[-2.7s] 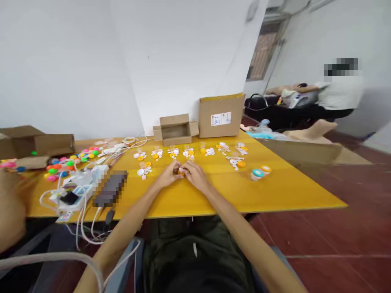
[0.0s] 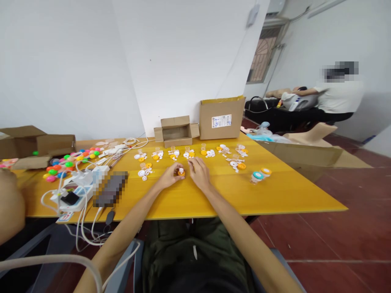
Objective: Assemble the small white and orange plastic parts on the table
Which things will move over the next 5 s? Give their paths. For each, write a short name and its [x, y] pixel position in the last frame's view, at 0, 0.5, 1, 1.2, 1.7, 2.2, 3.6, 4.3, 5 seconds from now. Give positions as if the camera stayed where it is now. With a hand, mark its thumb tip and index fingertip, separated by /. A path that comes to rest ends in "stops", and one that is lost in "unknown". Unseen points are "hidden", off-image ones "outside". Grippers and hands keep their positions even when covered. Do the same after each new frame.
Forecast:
left hand: [186, 178]/[183, 170] [185, 178]/[182, 170] [181, 175]/[180, 173] [181, 176]/[181, 172] [184, 177]/[181, 169] [182, 172]/[181, 167] [184, 172]/[184, 168] [181, 166]/[182, 171] [183, 171]/[182, 167]
right hand: [188, 163]/[183, 164] [190, 165]/[186, 160] [182, 167]/[180, 163] [181, 171]/[177, 168] [182, 172]/[176, 170] [182, 172]/[179, 170] [182, 167]/[184, 175] [180, 171]/[179, 170] [180, 168]/[182, 173]

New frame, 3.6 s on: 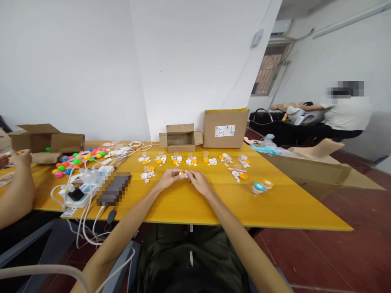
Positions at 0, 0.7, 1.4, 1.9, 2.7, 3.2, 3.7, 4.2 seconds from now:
clear toy cup with orange and white top: [183, 174] [183, 175] [183, 174] [183, 178] [185, 180] [187, 179] [187, 181] [189, 182]
left hand: [186, 178]/[186, 173] [184, 172]/[185, 176] [185, 177]/[184, 172] [187, 184]/[186, 177] [187, 184]/[189, 179] [185, 186]/[191, 176] stops
right hand: [184, 172]/[186, 180] [182, 176]/[181, 175] [182, 173]/[184, 179] [184, 173]/[189, 185] [184, 180]/[186, 183] [185, 181]/[185, 180] [187, 182]/[185, 181] [188, 184]/[187, 183]

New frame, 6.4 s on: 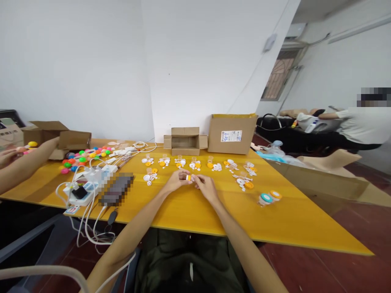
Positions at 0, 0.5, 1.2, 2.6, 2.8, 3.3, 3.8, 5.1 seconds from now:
left hand: [194, 185]/[190, 175] [194, 185]/[190, 177] [192, 186]/[191, 183] [194, 178]/[192, 170] [196, 178]/[194, 170] [196, 180]/[192, 174] [196, 182]/[192, 175] [198, 186]/[195, 177]
right hand: [191, 175]/[190, 182] [190, 177]/[191, 180] [188, 177]/[192, 189] [192, 173]/[190, 175] [192, 175]/[191, 174] [194, 175]/[192, 175] [194, 174]/[192, 177] [192, 169]/[193, 183]

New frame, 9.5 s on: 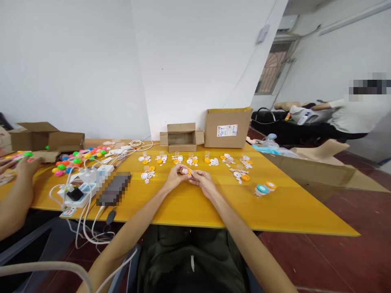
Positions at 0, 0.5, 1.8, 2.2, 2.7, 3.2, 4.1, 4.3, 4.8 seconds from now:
clear toy cup with orange and white top: [186, 172] [186, 173] [187, 173] [188, 173] [207, 178] [245, 185] [264, 185] stops
left hand: [192, 177]/[187, 170] [193, 178]/[189, 170] [193, 179]/[191, 171] [193, 179]/[190, 171] [195, 187]/[194, 169] [196, 183]/[195, 177] stops
right hand: [188, 172]/[189, 173] [188, 172]/[190, 173] [187, 171]/[190, 174] [189, 170]/[191, 175] [203, 177]/[206, 179] [243, 183]/[242, 180] [258, 180]/[263, 177] [252, 177]/[257, 168] [228, 165]/[232, 162]

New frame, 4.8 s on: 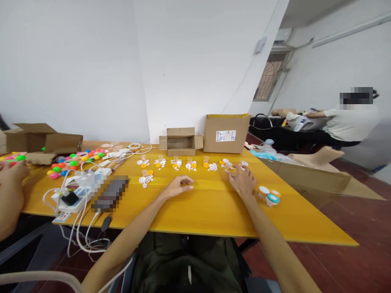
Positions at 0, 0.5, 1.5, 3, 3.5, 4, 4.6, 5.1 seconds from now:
left hand: [194, 188]/[193, 185] [194, 188]/[193, 185] [181, 170]/[181, 172] [180, 182]/[185, 174] [176, 181]/[184, 169] [181, 183]/[191, 181] [186, 181]/[192, 182] [188, 184]/[190, 185]
right hand: [228, 170]/[231, 167] [226, 172]/[229, 175] [177, 183]/[179, 180] [220, 186]/[228, 177] [210, 191]/[218, 183] [189, 198]/[192, 186] [181, 201]/[186, 188] [183, 200]/[190, 189]

